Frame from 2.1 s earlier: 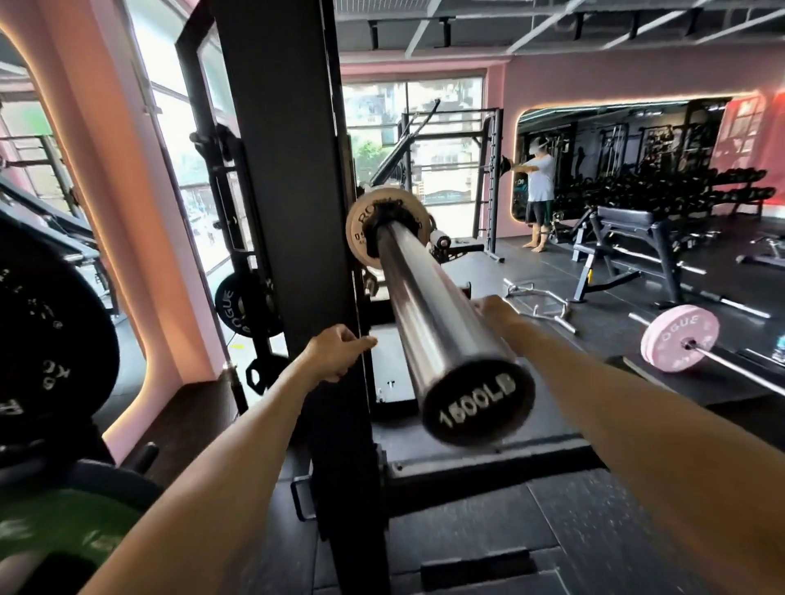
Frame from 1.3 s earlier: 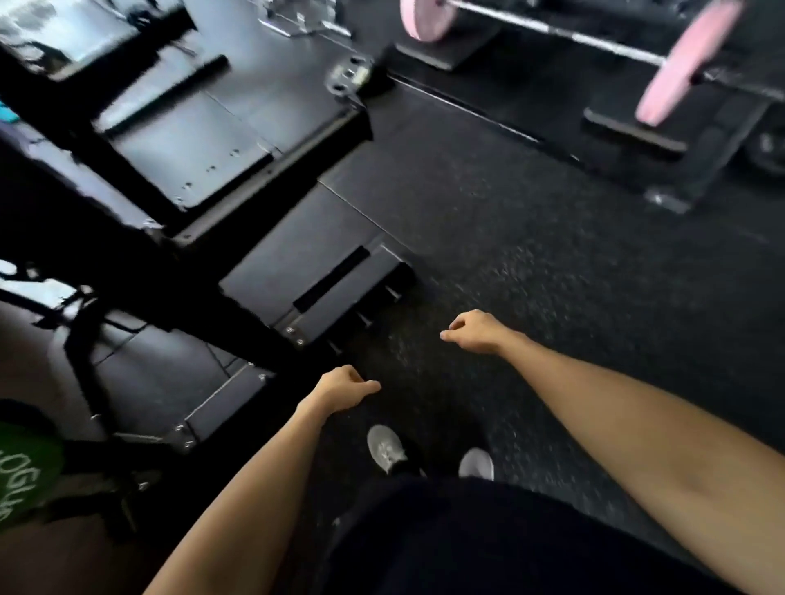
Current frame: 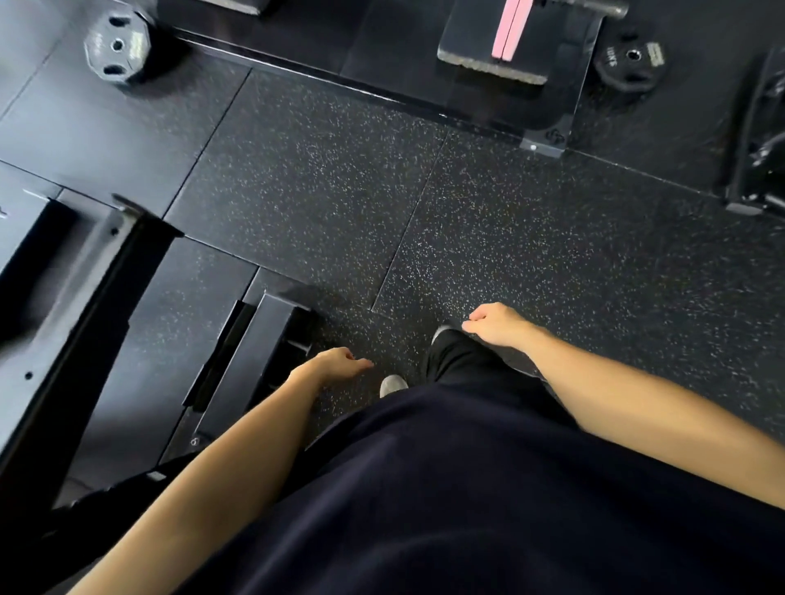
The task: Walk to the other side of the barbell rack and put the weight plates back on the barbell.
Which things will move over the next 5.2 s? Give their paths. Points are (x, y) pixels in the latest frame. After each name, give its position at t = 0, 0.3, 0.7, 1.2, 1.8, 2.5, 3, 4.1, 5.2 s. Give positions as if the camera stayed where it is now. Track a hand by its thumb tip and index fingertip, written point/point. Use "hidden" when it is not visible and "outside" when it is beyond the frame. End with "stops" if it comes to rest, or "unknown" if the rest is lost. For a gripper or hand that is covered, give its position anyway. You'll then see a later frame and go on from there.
left hand: (372, 359)/(353, 363) (366, 263)/(348, 276) (340, 153)/(333, 171) (238, 49)/(237, 67) outside outside outside outside outside
right hand: (465, 321)/(472, 321) (457, 225)/(466, 233) (414, 107)/(420, 114) outside outside outside outside outside outside

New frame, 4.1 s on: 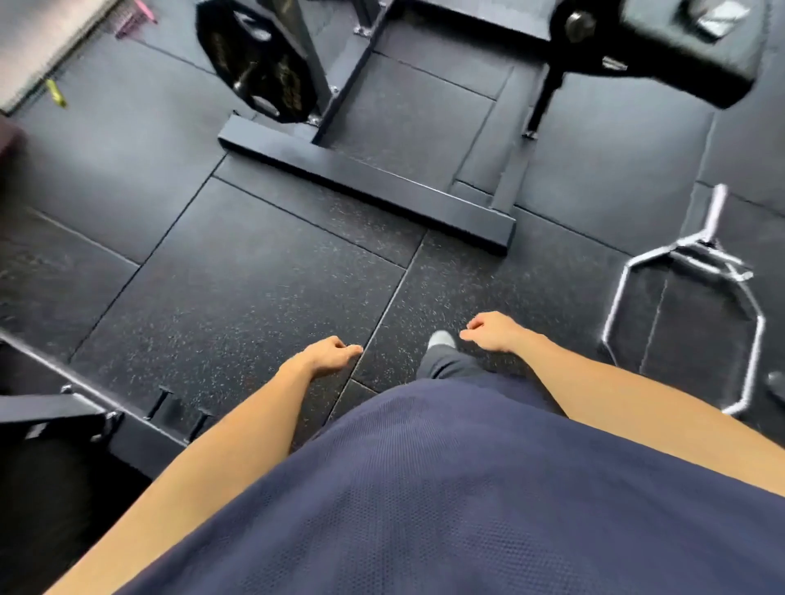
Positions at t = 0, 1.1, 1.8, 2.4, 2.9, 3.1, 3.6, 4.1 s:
left hand: (363, 346)/(344, 354) (183, 152)/(186, 174) (32, 76)/(40, 100) outside outside outside outside outside
right hand: (460, 336)/(466, 331) (223, 88)/(239, 95) (82, 24)/(102, 33) outside/(6, 1) outside outside outside outside

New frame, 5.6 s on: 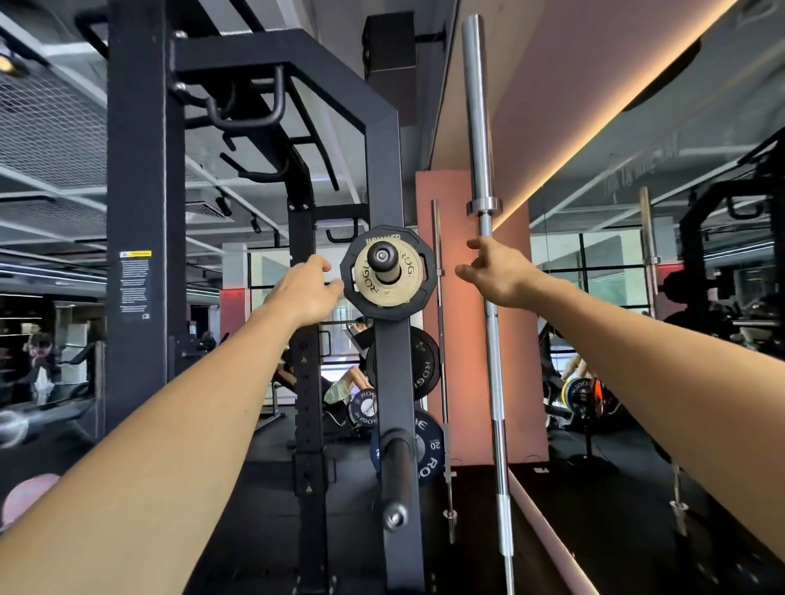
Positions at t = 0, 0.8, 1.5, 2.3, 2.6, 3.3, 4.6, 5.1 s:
small cream Rogue weight plate: (388, 271) (388, 277) (381, 260) (23, 287) outside outside outside outside
left hand: (340, 279)/(327, 267) (364, 270)/(354, 285) (348, 262)/(348, 265) outside outside outside outside outside
right hand: (456, 267)/(471, 244) (415, 268)/(423, 281) (419, 257)/(423, 269) (100, 285)/(114, 296) outside outside outside outside

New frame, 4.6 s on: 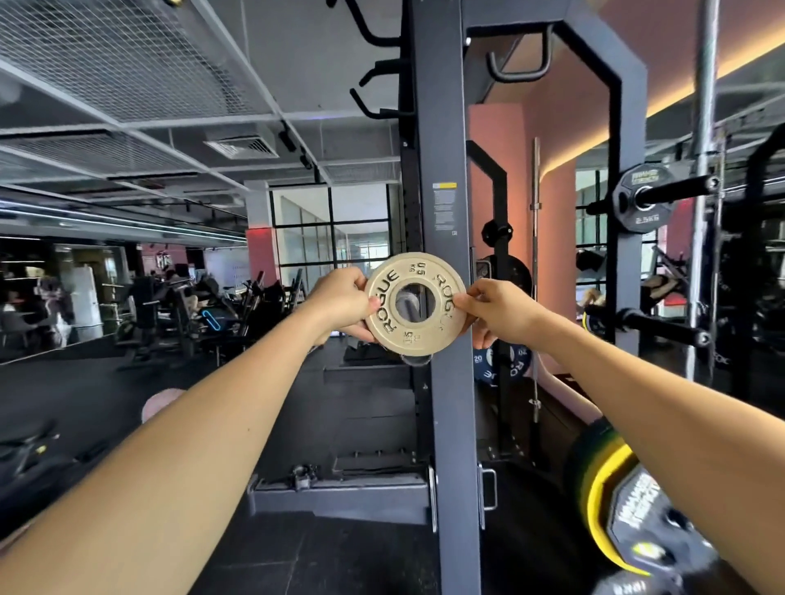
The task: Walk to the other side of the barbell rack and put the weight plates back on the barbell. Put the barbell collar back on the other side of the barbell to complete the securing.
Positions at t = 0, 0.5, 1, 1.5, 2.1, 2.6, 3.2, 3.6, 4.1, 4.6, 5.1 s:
small cream Rogue weight plate: (416, 304) (424, 354) (416, 351) (411, 329) (406, 314) (405, 307) stops
left hand: (374, 300)/(370, 298) (384, 351)/(379, 346) (380, 345)/(383, 338) (382, 328)/(386, 321) (383, 314)/(384, 310) (384, 309)/(388, 302) (383, 312)/(374, 308) (379, 313)/(368, 309) (359, 351)/(347, 346) (203, 393)/(196, 387) (205, 379)/(199, 374)
right hand: (453, 294)/(461, 308) (464, 343)/(469, 354) (453, 348)/(460, 356) (441, 328)/(446, 336) (429, 312)/(432, 318) (426, 305)/(429, 311) (432, 305)/(437, 308) (441, 304)/(447, 306) (435, 353)/(442, 354) (288, 387)/(304, 383) (267, 377)/(282, 372)

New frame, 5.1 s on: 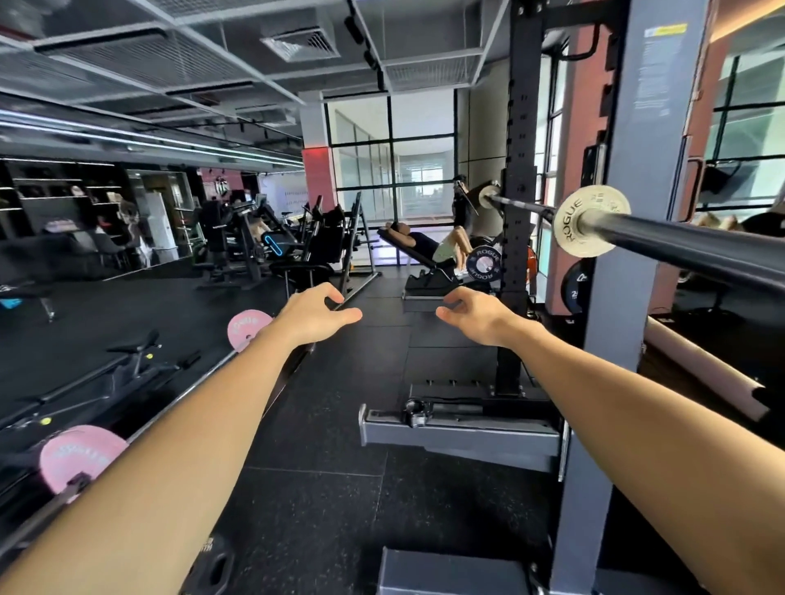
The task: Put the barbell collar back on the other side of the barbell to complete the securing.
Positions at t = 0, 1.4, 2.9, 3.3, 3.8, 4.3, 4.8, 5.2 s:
black barbell collar: (417, 412) (417, 408) (435, 347) (513, 392) outside outside outside outside
left hand: (361, 307)/(345, 300) (407, 406)/(404, 406) (413, 324)/(402, 328) (502, 407)/(466, 354) (764, 341)/(717, 340) outside outside/(767, 256) (712, 242)/(697, 258)
right hand: (434, 309)/(444, 302) (433, 410)/(433, 410) (457, 313)/(460, 332) (547, 317)/(554, 346) outside outside outside outside

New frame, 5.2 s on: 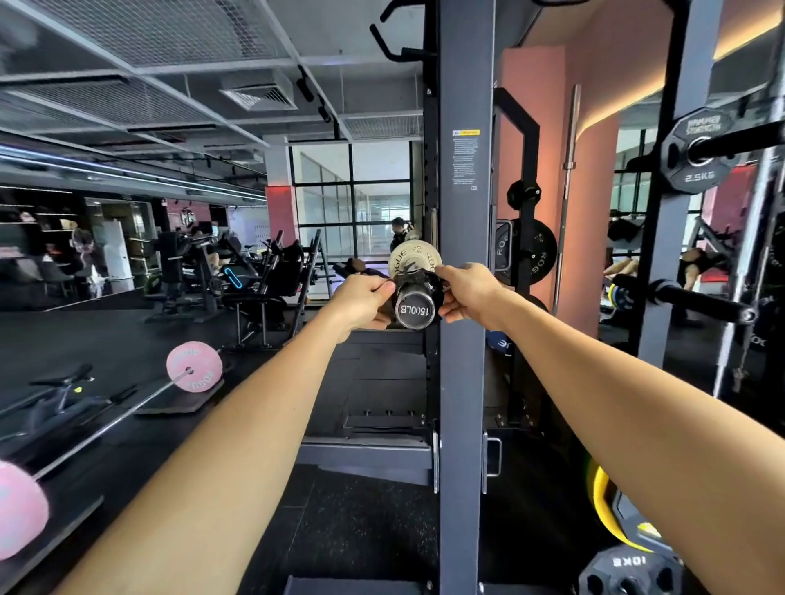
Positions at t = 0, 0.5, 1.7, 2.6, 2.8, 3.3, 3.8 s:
black barbell collar: (416, 293) (413, 268) stops
left hand: (390, 284)/(396, 294) (396, 269)/(398, 278) (400, 262)/(404, 261) (413, 239)/(415, 265) (412, 241)/(416, 265) (408, 244)/(400, 261) (395, 215)/(396, 255)
right hand: (435, 267)/(440, 287) (429, 256)/(433, 272) (426, 247)/(418, 239) (429, 258)/(432, 267) (429, 256)/(432, 268) (430, 258)/(431, 272) (449, 225)/(444, 258)

